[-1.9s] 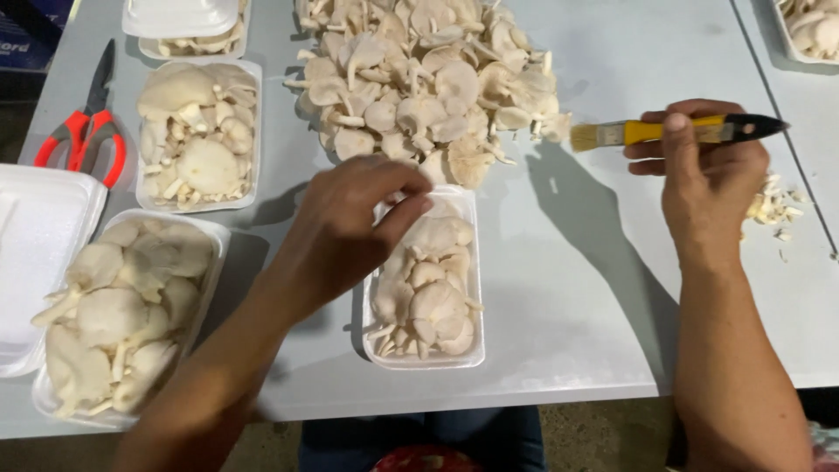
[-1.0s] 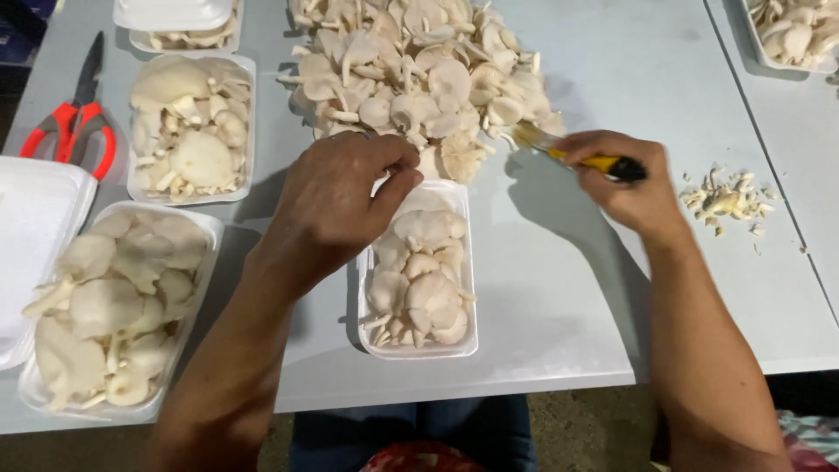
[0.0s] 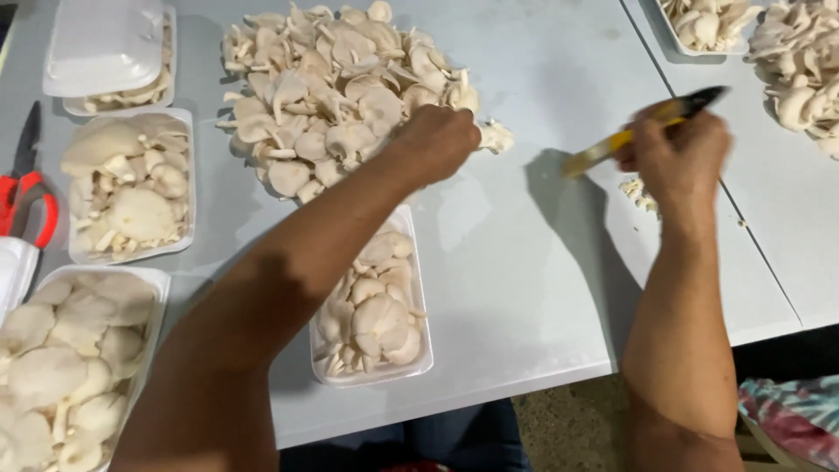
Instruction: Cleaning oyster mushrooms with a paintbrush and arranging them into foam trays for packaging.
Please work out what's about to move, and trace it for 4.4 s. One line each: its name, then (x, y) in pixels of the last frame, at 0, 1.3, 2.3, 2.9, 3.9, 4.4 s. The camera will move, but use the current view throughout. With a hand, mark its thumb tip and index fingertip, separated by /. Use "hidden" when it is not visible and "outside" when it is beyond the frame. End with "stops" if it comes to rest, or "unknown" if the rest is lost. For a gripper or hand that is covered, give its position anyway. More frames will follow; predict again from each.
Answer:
yellow-handled paintbrush: (642, 132) (613, 112) (574, 126) (569, 129) (575, 135) (583, 129)
small oyster mushroom: (494, 136) (459, 134) (316, 214) (318, 258) hidden hidden
left hand: (443, 140)/(447, 153) (432, 134)/(435, 131) (309, 223)/(312, 205) (315, 267)/(314, 265) (309, 249)/(311, 258) (475, 118)/(488, 132)
right hand: (639, 119)/(629, 123) (618, 97)/(607, 101) (580, 110)/(569, 116) (574, 111)/(567, 122) (578, 115)/(568, 125) (587, 110)/(577, 120)

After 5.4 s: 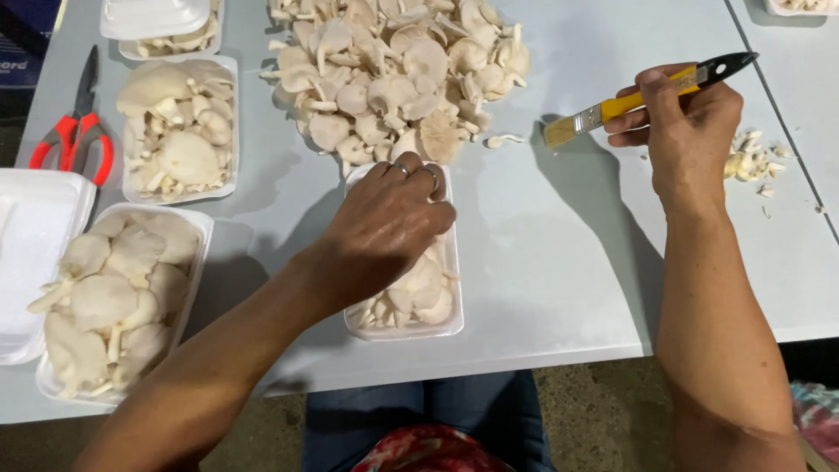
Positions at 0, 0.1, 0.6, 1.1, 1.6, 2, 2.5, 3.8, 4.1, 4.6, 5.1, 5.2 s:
yellow-handled paintbrush: (649, 97) (651, 97) (651, 97) (651, 94) (642, 98) (644, 97) (642, 98) (668, 91) (664, 93) (665, 93) (653, 96) (654, 95)
tiny thin-stemmed oyster mushroom: (501, 140) (501, 140) (501, 140) (501, 140) (501, 140) (501, 140) (501, 140) (498, 167) hidden hidden hidden hidden
left hand: (425, 218)/(416, 239) (417, 216)/(412, 243) (426, 216)/(408, 242) (425, 229)/(416, 247) (420, 240)/(420, 257) (447, 271)/(425, 292) (416, 232)/(451, 254) (477, 127)/(467, 157) (412, 214)/(403, 240) (407, 233)/(399, 237) (398, 232)/(397, 233) (399, 223)/(397, 233)
right hand: (651, 77)/(633, 91) (651, 77)/(633, 93) (650, 74)/(632, 91) (655, 71)/(636, 88) (648, 77)/(629, 90) (651, 77)/(632, 87) (651, 78)/(632, 88) (676, 69)/(658, 81) (668, 67)/(648, 84) (669, 66)/(649, 87) (658, 67)/(643, 83) (656, 68)/(642, 84)

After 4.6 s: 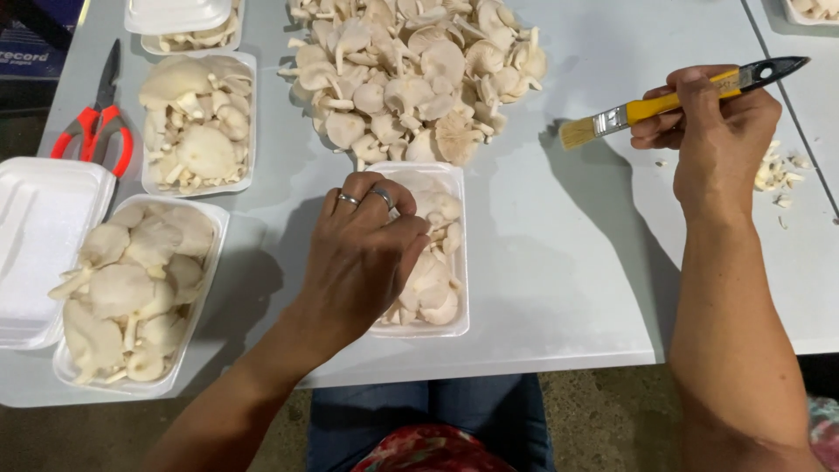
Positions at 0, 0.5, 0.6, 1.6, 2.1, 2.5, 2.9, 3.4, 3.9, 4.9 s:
yellow-handled paintbrush: (682, 98) (670, 101) (670, 101) (662, 104) (652, 101) (654, 103) (649, 105) (647, 104) (595, 82) (552, 98)
broad-capped oyster mushroom: (455, 138) (455, 138) (455, 138) (440, 110) (419, 114) (447, 190) (427, 245) (423, 244) (393, 147) (360, 140)
left hand: (419, 232)/(411, 236) (410, 231)/(409, 232) (412, 222)/(409, 232) (423, 94)/(433, 80) (393, 114)/(389, 95) (427, 193)/(430, 188) (408, 267)/(400, 258) (406, 264)/(395, 255) (376, 142)/(379, 137) (357, 163)/(355, 108)
right hand: (686, 72)/(665, 92) (676, 72)/(660, 88) (673, 74)/(659, 89) (668, 76)/(654, 91) (664, 84)/(643, 88) (665, 83)/(642, 92) (659, 83)/(636, 93) (654, 87)/(636, 95) (631, 56)/(590, 67) (552, 94)/(545, 84)

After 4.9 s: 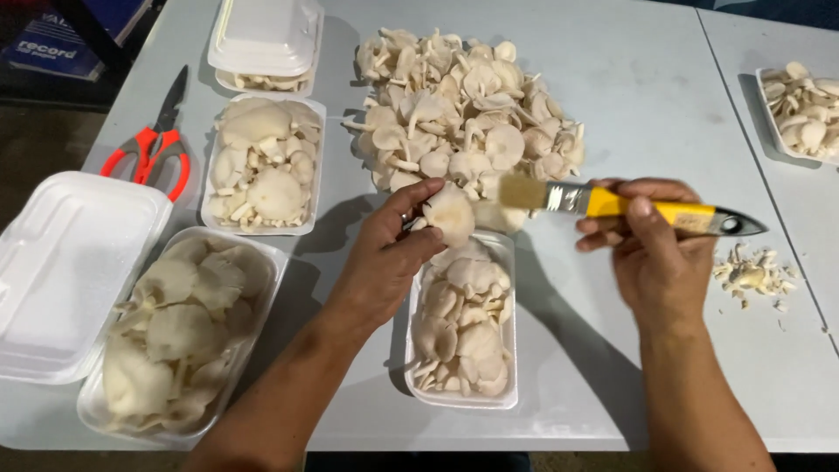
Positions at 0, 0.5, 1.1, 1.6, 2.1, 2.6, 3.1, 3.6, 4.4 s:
yellow-handled paintbrush: (629, 207) (581, 221) (558, 233) (606, 221) (619, 209) (581, 223) (565, 238) (597, 218) (566, 230)
left hand: (436, 233)/(438, 181) (427, 229)/(423, 168) (438, 227)/(444, 174) (440, 231)/(454, 184) (434, 236)/(458, 192) (436, 234)/(457, 187) (443, 234)/(457, 176) (436, 234)/(452, 170) (440, 227)/(449, 174)
right hand: (633, 205)/(621, 192) (592, 220)/(572, 205) (571, 235)/(549, 217) (620, 225)/(603, 212) (624, 208)/(608, 197) (594, 231)/(580, 214) (580, 245)/(565, 227) (612, 227)/(601, 211) (578, 234)/(562, 219)

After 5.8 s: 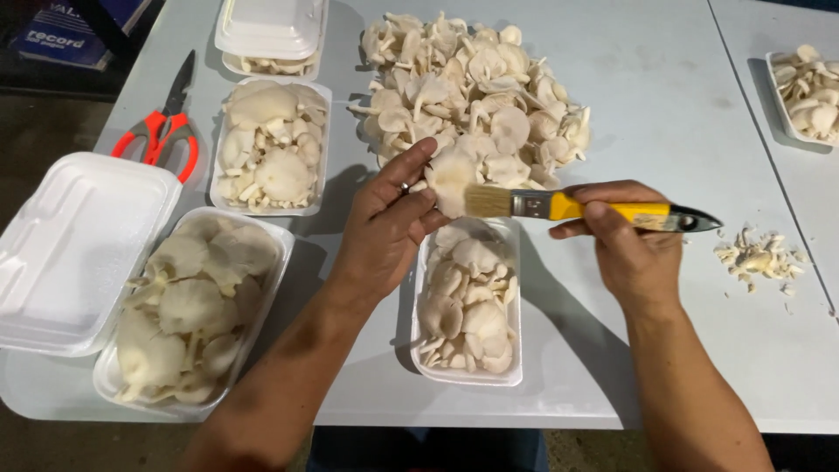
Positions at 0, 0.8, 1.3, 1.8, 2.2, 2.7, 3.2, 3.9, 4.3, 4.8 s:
yellow-handled paintbrush: (591, 210) (612, 200) (617, 190) (604, 192) (577, 211) (579, 220) (589, 218) (574, 220) (624, 208) (633, 209)
broad-capped oyster mushroom: (452, 180) (454, 180) (453, 181) (459, 184) (470, 195) (471, 194) (470, 194) (466, 190) (459, 189) (457, 187)
left hand: (433, 192)/(431, 144) (423, 188)/(432, 146) (423, 187)/(432, 146) (432, 198)/(442, 147) (439, 206)/(455, 147) (436, 204)/(456, 148) (433, 205)/(455, 146) (435, 198)/(452, 147) (428, 197)/(442, 146) (427, 196)/(441, 147)
right hand: (593, 206)/(580, 197) (617, 198)/(604, 190) (616, 185)/(607, 181) (606, 191)/(599, 181) (587, 214)/(571, 198) (590, 220)/(574, 205) (601, 218)/(585, 205) (577, 224)/(563, 210) (626, 207)/(612, 196) (624, 205)/(611, 194)

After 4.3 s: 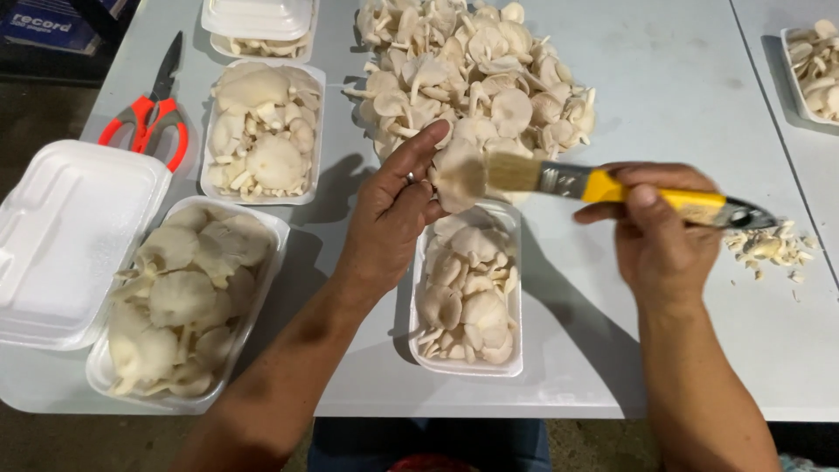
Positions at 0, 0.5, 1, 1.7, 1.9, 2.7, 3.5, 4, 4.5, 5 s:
yellow-handled paintbrush: (631, 193) (640, 194) (627, 207) (629, 187) (586, 199) (639, 173) (578, 210) (595, 208) (596, 204) (631, 200)
left hand: (426, 183)/(441, 129) (425, 182)/(439, 131) (427, 185)/(438, 134) (433, 188)/(449, 138) (440, 194)/(459, 140) (434, 192)/(453, 139) (431, 186)/(452, 139) (434, 189)/(454, 142) (432, 189)/(451, 142) (429, 183)/(441, 137)
right hand: (633, 192)/(618, 181) (630, 190)/(618, 178) (607, 205)/(599, 198) (635, 192)/(622, 180) (593, 203)/(577, 186) (641, 179)/(629, 165) (584, 215)/(568, 200) (602, 209)/(588, 198) (605, 206)/(592, 194) (627, 199)/(612, 188)

